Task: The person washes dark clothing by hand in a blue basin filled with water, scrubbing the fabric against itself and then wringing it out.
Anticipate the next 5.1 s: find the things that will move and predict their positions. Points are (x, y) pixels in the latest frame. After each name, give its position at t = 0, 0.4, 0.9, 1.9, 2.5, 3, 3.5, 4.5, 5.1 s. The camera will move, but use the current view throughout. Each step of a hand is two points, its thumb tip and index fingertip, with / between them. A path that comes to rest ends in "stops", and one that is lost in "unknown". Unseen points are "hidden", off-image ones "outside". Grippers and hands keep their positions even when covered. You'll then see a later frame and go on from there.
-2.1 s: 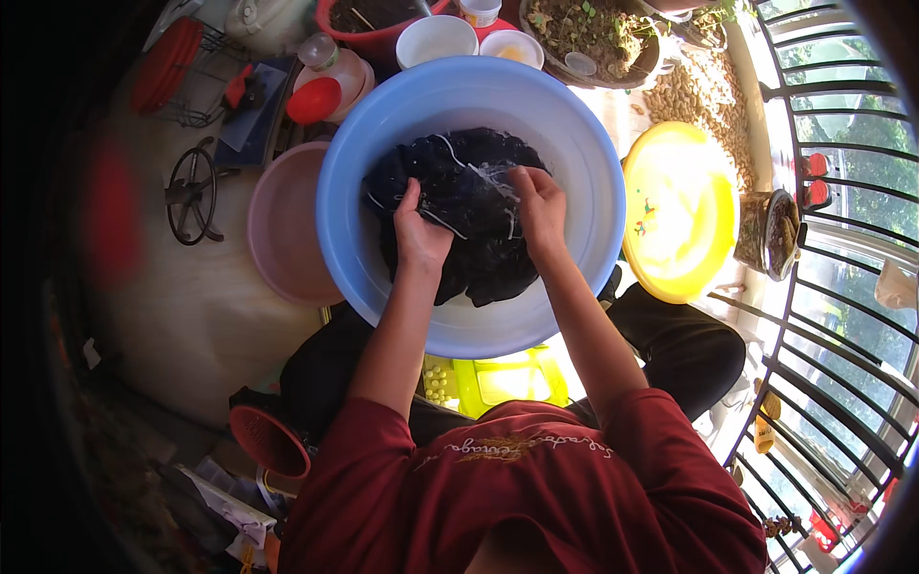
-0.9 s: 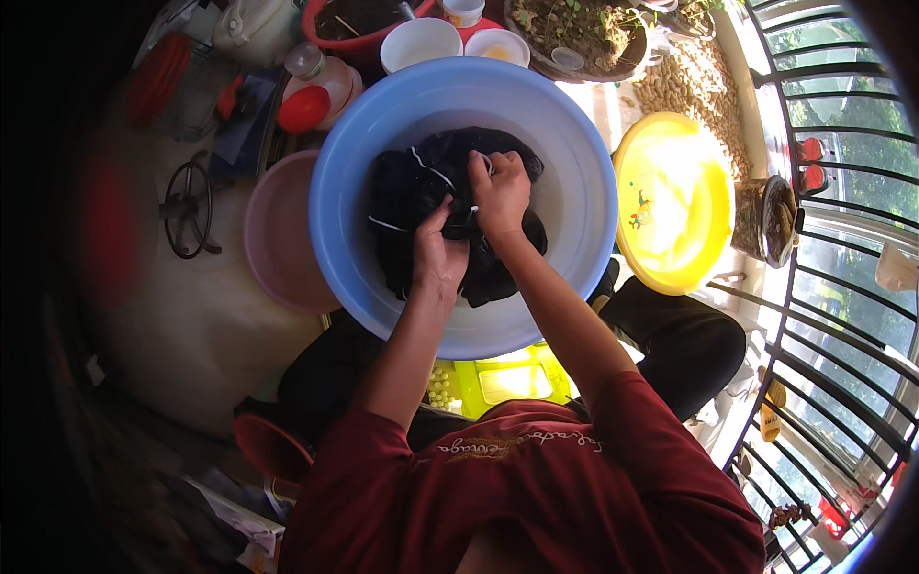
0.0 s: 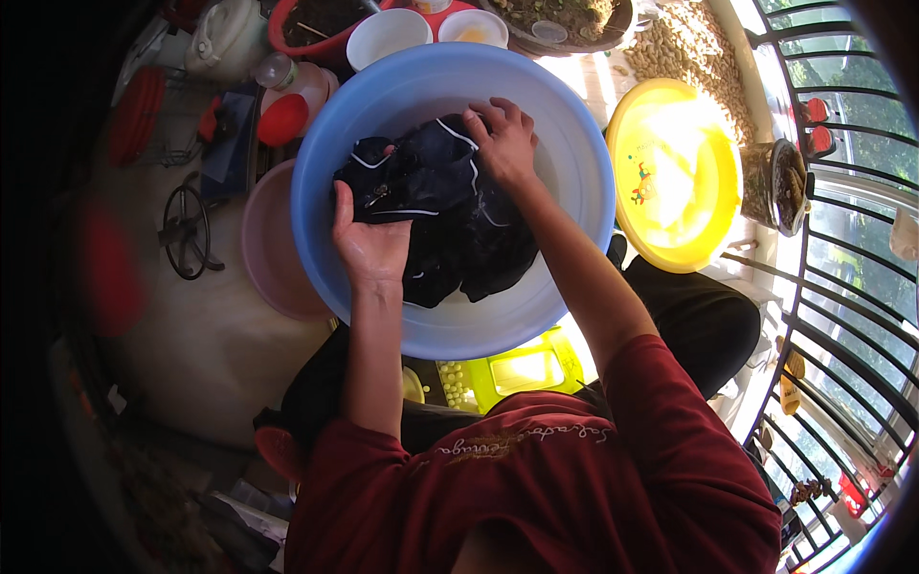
dark garment with white piping: (438, 198) (428, 175) (430, 188) (427, 202) (432, 215) (443, 210) (449, 214) (436, 208) (452, 214)
left hand: (337, 181)/(371, 150) (295, 179)/(340, 123) (312, 176)/(344, 134) (343, 176)/(372, 150) (389, 186)/(421, 170) (370, 183)/(406, 167) (358, 191)/(395, 171) (380, 193)/(399, 182) (369, 182)/(396, 180)
right hand: (459, 125)/(473, 113) (412, 228)/(404, 210) (472, 213)/(465, 203) (486, 150)/(455, 141) (425, 154)/(436, 149) (411, 151)/(425, 152) (381, 189)/(398, 181) (387, 201)/(406, 197) (367, 211)/(387, 187)

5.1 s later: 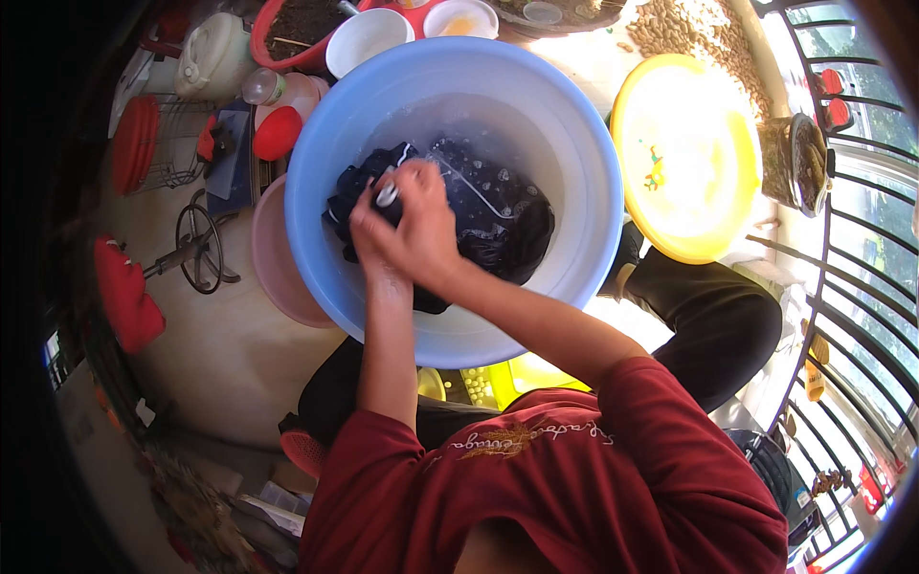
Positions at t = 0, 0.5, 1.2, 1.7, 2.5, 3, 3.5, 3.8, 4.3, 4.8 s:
dark garment with white piping: (452, 218) (435, 216) (437, 218) (441, 215) (433, 219) (423, 218) (430, 204) (449, 207) stops
left hand: (366, 192)/(393, 187) (385, 186)/(384, 163) (392, 196)/(413, 177) (360, 194)/(385, 169) (318, 191)/(347, 154) (325, 189)/(346, 157) (339, 184)/(371, 151) (391, 195)/(413, 173) (384, 183)/(407, 163) (370, 192)/(394, 172)
right hand: (362, 225)/(382, 198) (444, 136)/(437, 154) (397, 173)/(417, 157) (376, 223)/(377, 185) (412, 193)/(417, 166) (451, 144)/(420, 161) (480, 142)/(433, 138) (393, 202)/(399, 173) (403, 175)/(411, 149) (382, 201)/(387, 169)

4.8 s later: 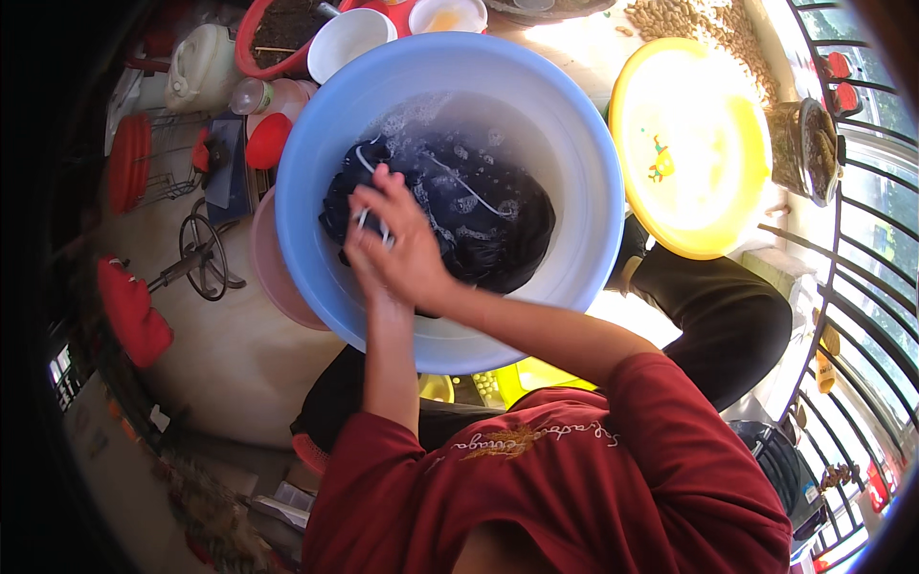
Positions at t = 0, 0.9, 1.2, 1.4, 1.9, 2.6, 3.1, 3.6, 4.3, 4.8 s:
left hand: (359, 201)/(382, 177) (369, 172)/(400, 144) (412, 136)/(423, 141) (419, 137)/(430, 148) (394, 173)/(417, 154) (400, 147)/(406, 146) (375, 139)/(406, 125) (384, 187)/(407, 172) (419, 143)/(409, 147) (404, 171)/(428, 156)
right hand: (369, 211)/(373, 177) (469, 102)/(456, 126) (448, 147)/(454, 127) (448, 147)/(461, 132) (395, 204)/(410, 183) (450, 171)/(460, 118) (454, 157)/(438, 138) (393, 209)/(400, 183) (484, 145)/(497, 143) (409, 177)/(434, 155)

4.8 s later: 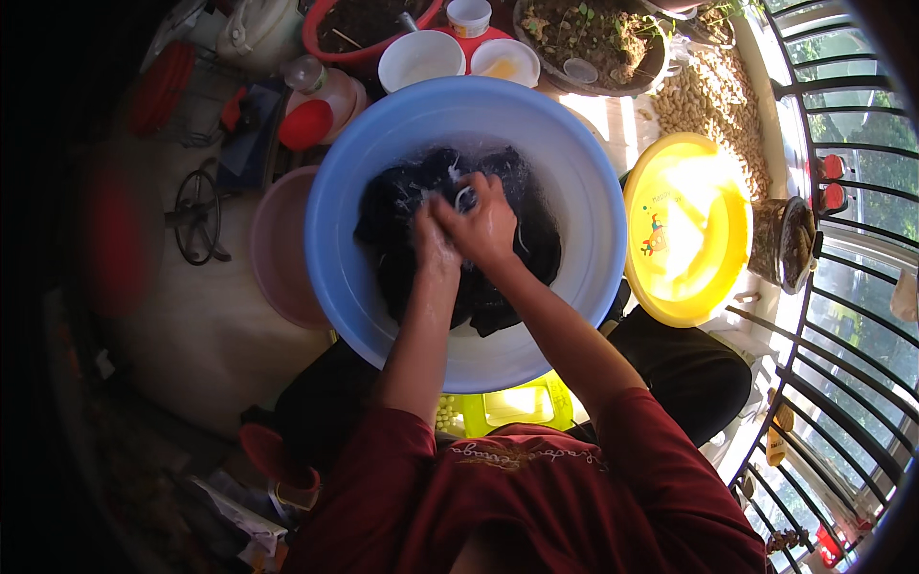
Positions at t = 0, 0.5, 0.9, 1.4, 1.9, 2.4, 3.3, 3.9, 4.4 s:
left hand: (428, 196)/(452, 189) (432, 192)/(443, 187) (435, 181)/(424, 185) (422, 201)/(446, 191) (429, 187)/(434, 184) (430, 157)/(431, 165) (428, 175)/(434, 171) (423, 169)/(452, 171) (421, 217)/(446, 211)
right hand: (440, 203)/(464, 189) (472, 170)/(482, 182) (493, 182)/(500, 185) (440, 203)/(465, 194) (477, 177)/(489, 176) (487, 194)/(482, 162) (478, 170)/(488, 167) (448, 224)/(454, 200) (409, 251)/(429, 243)

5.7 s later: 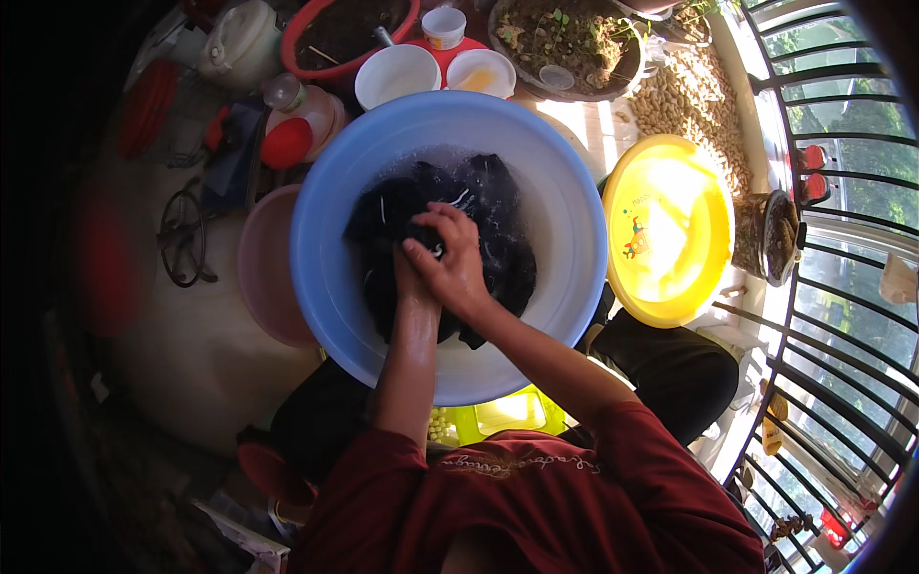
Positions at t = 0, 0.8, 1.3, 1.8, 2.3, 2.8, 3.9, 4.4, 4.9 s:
left hand: (405, 228)/(427, 219) (433, 183)/(430, 189) (431, 210)/(451, 196) (417, 206)/(431, 195) (421, 187)/(432, 187) (428, 214)/(451, 204) (442, 203)/(429, 189) (425, 201)/(451, 193) (432, 216)/(428, 206)
right hand: (412, 245)/(423, 220) (483, 213)/(470, 190) (436, 207)/(449, 195) (445, 192)/(467, 185) (481, 219)/(467, 204) (451, 220)/(470, 198) (486, 227)/(488, 207) (415, 270)/(421, 245) (431, 221)/(454, 215)

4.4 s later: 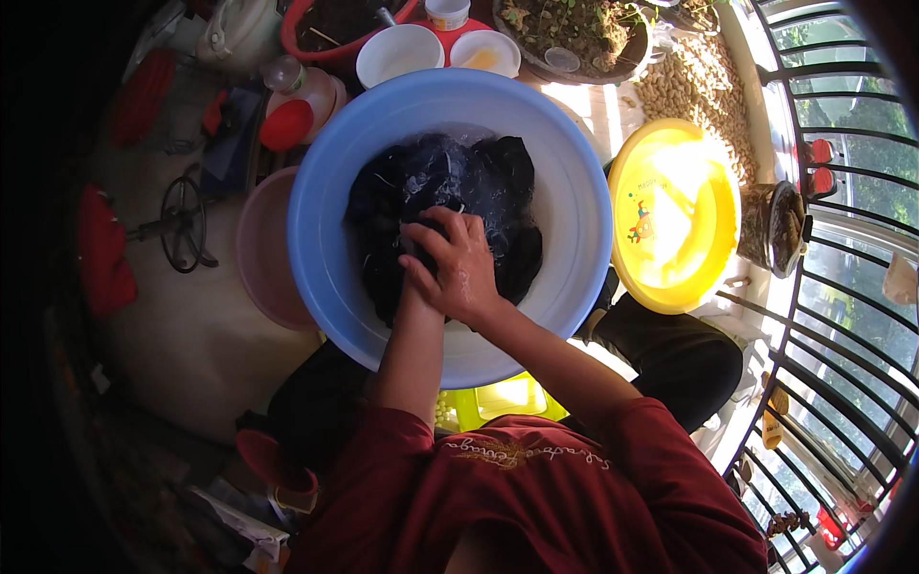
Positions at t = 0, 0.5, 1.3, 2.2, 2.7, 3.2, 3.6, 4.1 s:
dark garment with white piping: (445, 215) (447, 225) (448, 218) (450, 235) (443, 224) (448, 230) (446, 238) (446, 222)
left hand: (426, 182)/(453, 174) (433, 197)/(430, 187) (425, 208)/(442, 197) (457, 190)/(434, 200) (422, 199)/(444, 181) (424, 188)/(438, 188) (442, 185)/(428, 196) (426, 197)/(446, 179)
right hand: (416, 251)/(421, 225) (433, 202)/(456, 196) (425, 254)/(435, 241) (475, 207)/(484, 198) (413, 234)/(422, 217) (451, 175)/(466, 181) (472, 220)/(466, 191) (409, 255)/(411, 244)

